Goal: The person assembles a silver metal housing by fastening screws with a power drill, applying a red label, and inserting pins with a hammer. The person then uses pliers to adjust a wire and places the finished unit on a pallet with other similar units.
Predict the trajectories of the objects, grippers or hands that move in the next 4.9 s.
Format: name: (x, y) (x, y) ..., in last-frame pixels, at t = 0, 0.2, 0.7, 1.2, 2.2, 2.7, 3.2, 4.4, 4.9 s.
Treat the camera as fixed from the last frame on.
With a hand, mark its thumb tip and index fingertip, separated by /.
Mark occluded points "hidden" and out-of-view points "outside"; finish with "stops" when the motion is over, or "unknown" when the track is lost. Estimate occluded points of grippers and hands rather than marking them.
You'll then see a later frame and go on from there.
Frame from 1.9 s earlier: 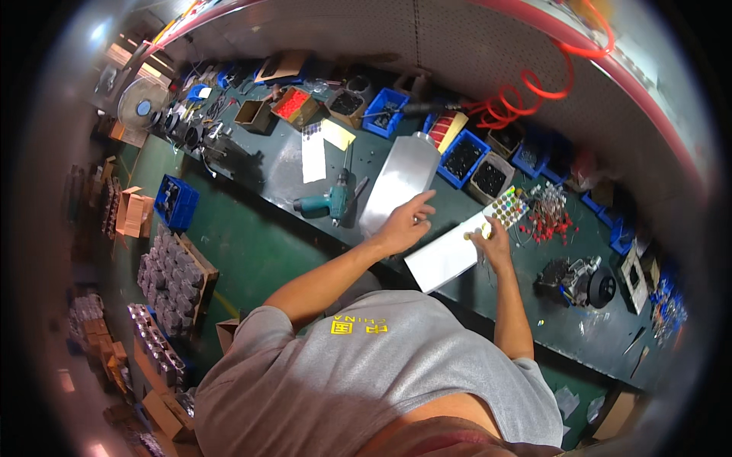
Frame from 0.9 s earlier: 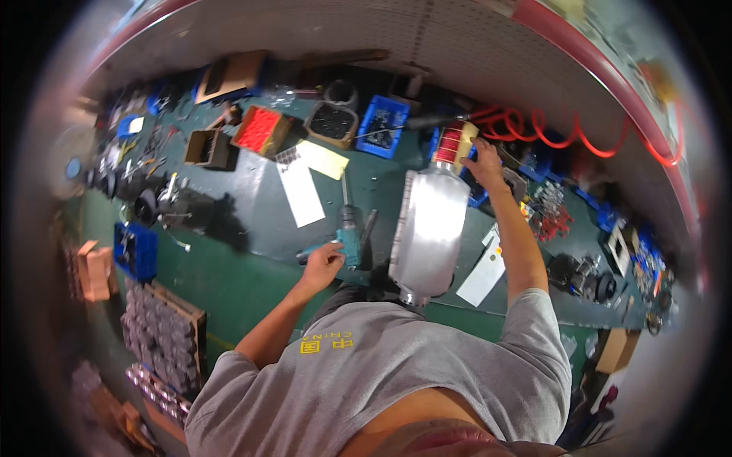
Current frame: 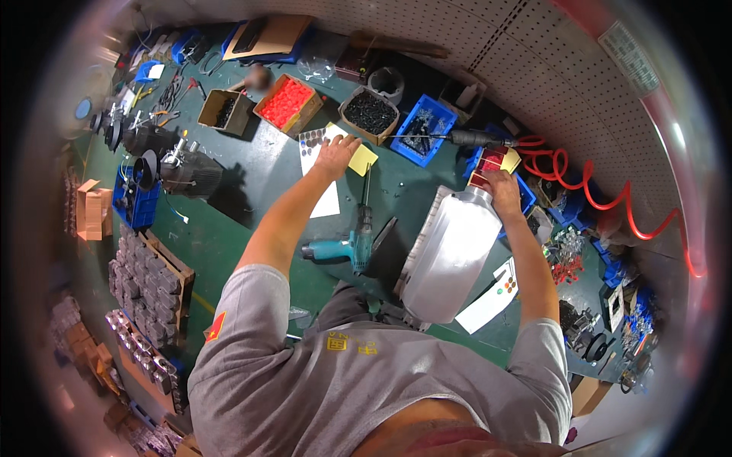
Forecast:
empty yellow backing sheet: (357, 154) (357, 154) (359, 152) (309, 205) (201, 329) (183, 309) (230, 226) hidden hidden
yellow strip of red labels: (489, 168) (490, 173) (524, 235) (434, 253) (238, 325) (211, 309) (248, 244) (169, 292) (231, 305)
left hand: (340, 158)/(359, 139) (341, 156)/(360, 143) (356, 152)/(365, 145) (306, 191)/(310, 179) (195, 325)/(201, 322) (193, 345)/(196, 341) (212, 350)/(215, 348) (172, 299)/(170, 292) (238, 319)/(229, 305)
right hand: (487, 188)/(485, 174) (498, 187)/(499, 178) (533, 249)/(540, 244) (450, 225)/(434, 219) (219, 317)/(224, 317) (201, 304)/(203, 306) (240, 228)/(239, 226) (171, 288)/(180, 283) (237, 295)/(246, 286)

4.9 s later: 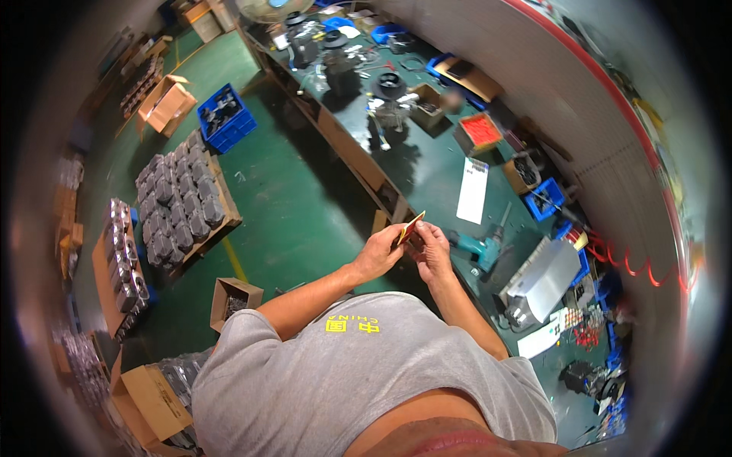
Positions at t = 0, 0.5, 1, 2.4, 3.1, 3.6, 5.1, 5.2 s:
yellow strip of red labels: (409, 228) (499, 277) (525, 275) (490, 207) (496, 200) stops
left hand: (404, 245)/(409, 227) (511, 283)/(519, 251) (544, 270)/(547, 268) (523, 206)/(524, 187) (565, 267)/(563, 266) (562, 263)/(558, 266) (560, 249)/(553, 247) (560, 249)/(553, 246)
right hand: (421, 223)/(422, 224) (531, 278)/(538, 270) (562, 274)/(572, 269) (582, 288)/(579, 290) (576, 282)/(574, 280) (572, 279)/(571, 279) (565, 260)/(570, 262) (565, 260)/(570, 262)

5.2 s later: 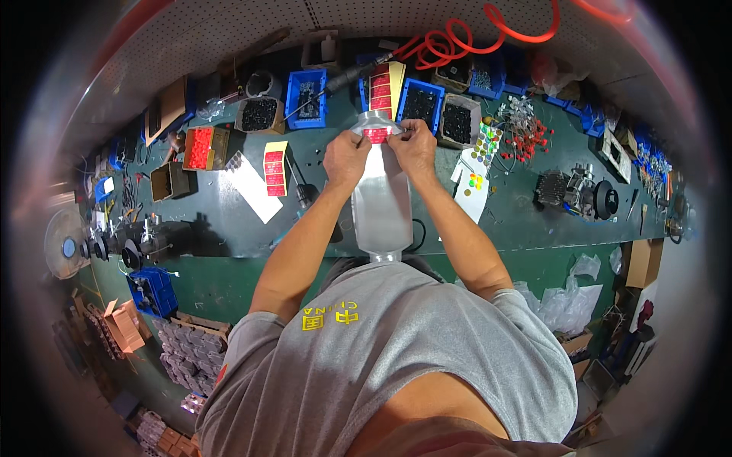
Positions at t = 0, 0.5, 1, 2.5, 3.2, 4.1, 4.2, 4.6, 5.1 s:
silver metal housing: (381, 192) (381, 192) (381, 192) (381, 192) (375, 189) (403, 240) (408, 239) (412, 229) (512, 247)
left hand: (367, 140)/(358, 146) (369, 139)/(360, 146) (369, 139)/(359, 146) (367, 131)/(333, 108) (363, 245)/(381, 242) (346, 267)/(349, 286) (356, 262)/(355, 284) (375, 248)/(358, 248) (490, 205)/(497, 192)
right hand: (391, 137)/(403, 128) (390, 136)/(403, 126) (389, 135)/(401, 127) (428, 159)/(431, 157) (373, 101)/(364, 107) (470, 172)/(455, 181) (470, 173)/(452, 176) (449, 169)/(437, 174) (522, 209)/(503, 214)

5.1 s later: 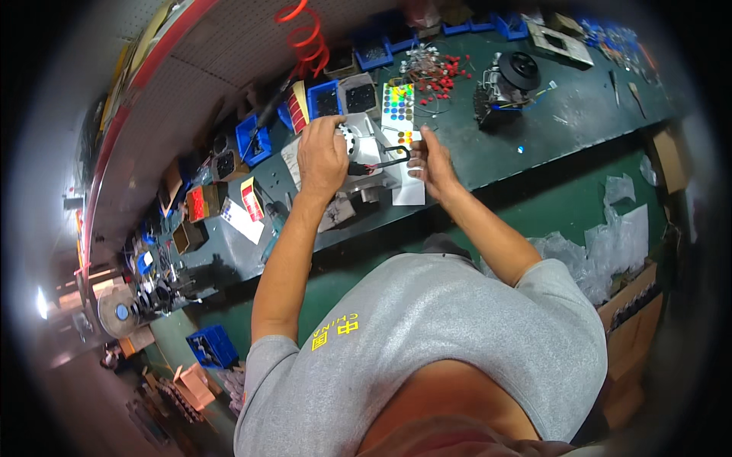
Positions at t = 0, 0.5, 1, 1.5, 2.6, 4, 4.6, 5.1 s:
silver metal housing: (358, 154) (371, 166) (370, 159) (357, 150) (339, 148) (311, 194) (295, 199) (293, 201)
left hand: (339, 136)/(343, 123) (352, 126)/(355, 115) (354, 119)/(355, 107) (339, 110)/(342, 102) (294, 114)/(296, 111) (311, 242)/(306, 244) (309, 236)/(312, 234) (323, 240)/(310, 243)
right hand: (423, 131)/(413, 147) (435, 194)/(427, 192) (379, 199)/(374, 195) (374, 197)/(368, 193) (402, 159)/(397, 165) (281, 133)/(292, 121) (277, 221)/(271, 214) (300, 252)/(318, 247)

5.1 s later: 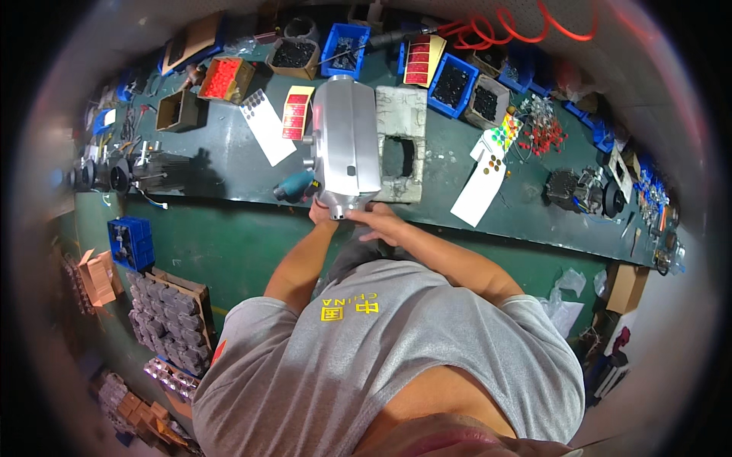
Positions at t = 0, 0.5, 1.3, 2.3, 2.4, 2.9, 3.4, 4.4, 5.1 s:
silver metal housing: (345, 143) (354, 141) (392, 147) (400, 146) stops
slim metal punch tool: hidden hidden hidden (342, 175) (344, 180) (331, 192) (370, 184) (459, 184) (493, 214)
left hand: (343, 197)/(322, 190) (293, 157)/(292, 161) (403, 129)/(385, 124) (344, 199)/(334, 201) (349, 205)/(339, 206) (329, 217)/(322, 219) (348, 204)/(351, 208) (439, 228)/(448, 201) (401, 219)/(405, 205)
right hand: (348, 213)/(354, 210) (343, 213)/(346, 219) (390, 214)/(374, 214) (436, 188)/(434, 189) (431, 185)/(430, 184) (413, 175)/(414, 172) (413, 173)/(414, 172) (449, 186)/(449, 171) (482, 204)/(474, 198)

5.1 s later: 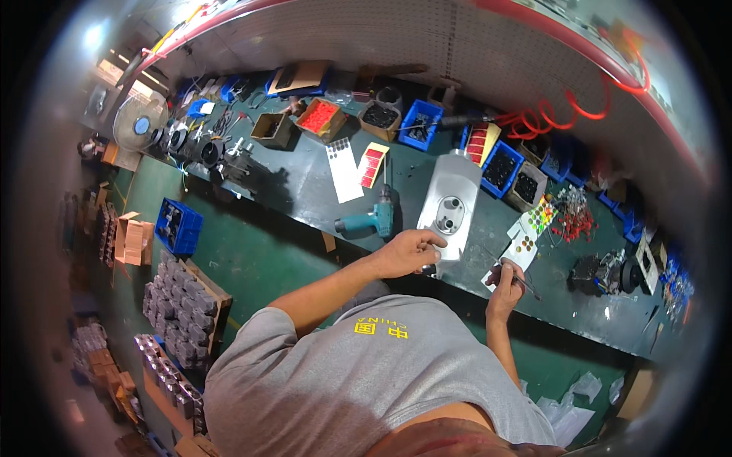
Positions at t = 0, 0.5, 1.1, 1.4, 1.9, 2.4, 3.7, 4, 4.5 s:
slim metal punch tool: (517, 278) (409, 223) (389, 222) (401, 218) (484, 238) (487, 223) (481, 214) (476, 214) (473, 214)
wooden-handled hammer: (289, 109) (289, 109) (291, 111) (279, 115) (285, 87) (332, 176) (359, 175) (418, 128) (471, 109)
left hand: (438, 256)/(444, 249) (319, 111)/(317, 104) (305, 107)/(298, 110) (295, 110)/(293, 107) (303, 88)/(304, 81) (342, 162)/(348, 172) (357, 187)/(358, 188) (400, 149)/(411, 138) (442, 143)/(464, 120)
right hand: (508, 265)/(502, 261) (403, 216)/(404, 213) (384, 217)/(385, 215) (396, 212)/(396, 212) (481, 228)/(476, 233) (482, 216)/(477, 227) (472, 208)/(471, 219) stops

